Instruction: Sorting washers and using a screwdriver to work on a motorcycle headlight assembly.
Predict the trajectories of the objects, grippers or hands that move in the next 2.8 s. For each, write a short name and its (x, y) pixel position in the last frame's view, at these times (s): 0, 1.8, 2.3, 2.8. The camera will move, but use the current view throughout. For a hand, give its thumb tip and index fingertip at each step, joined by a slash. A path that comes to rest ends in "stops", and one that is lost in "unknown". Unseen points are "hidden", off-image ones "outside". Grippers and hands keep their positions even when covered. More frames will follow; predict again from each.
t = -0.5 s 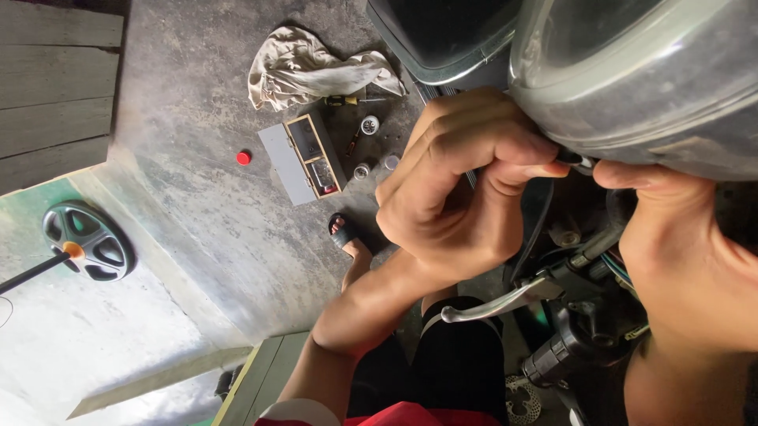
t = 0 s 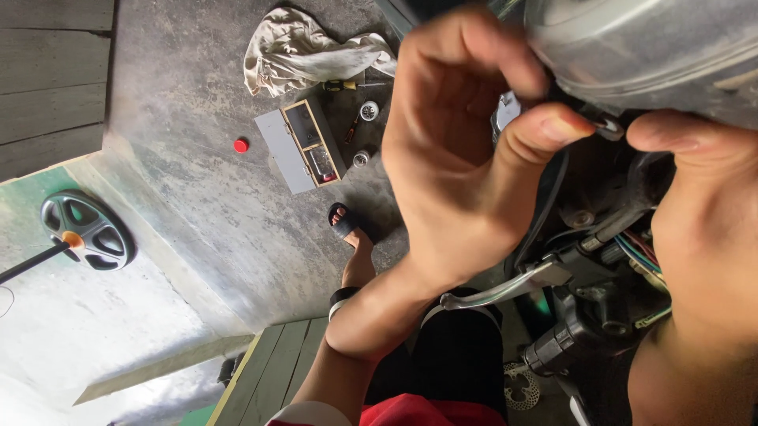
motorcycle headlight assembly with clear lens: (651, 50) (630, 35) (699, 22) outside
left hand: (560, 134)/(520, 100) (596, 132)/(559, 96) (588, 123)/(576, 113) (340, 156)/(325, 185)
right hand: (752, 157)/(697, 152) (756, 117)/(753, 117) (754, 129)/outside (622, 165)/outside

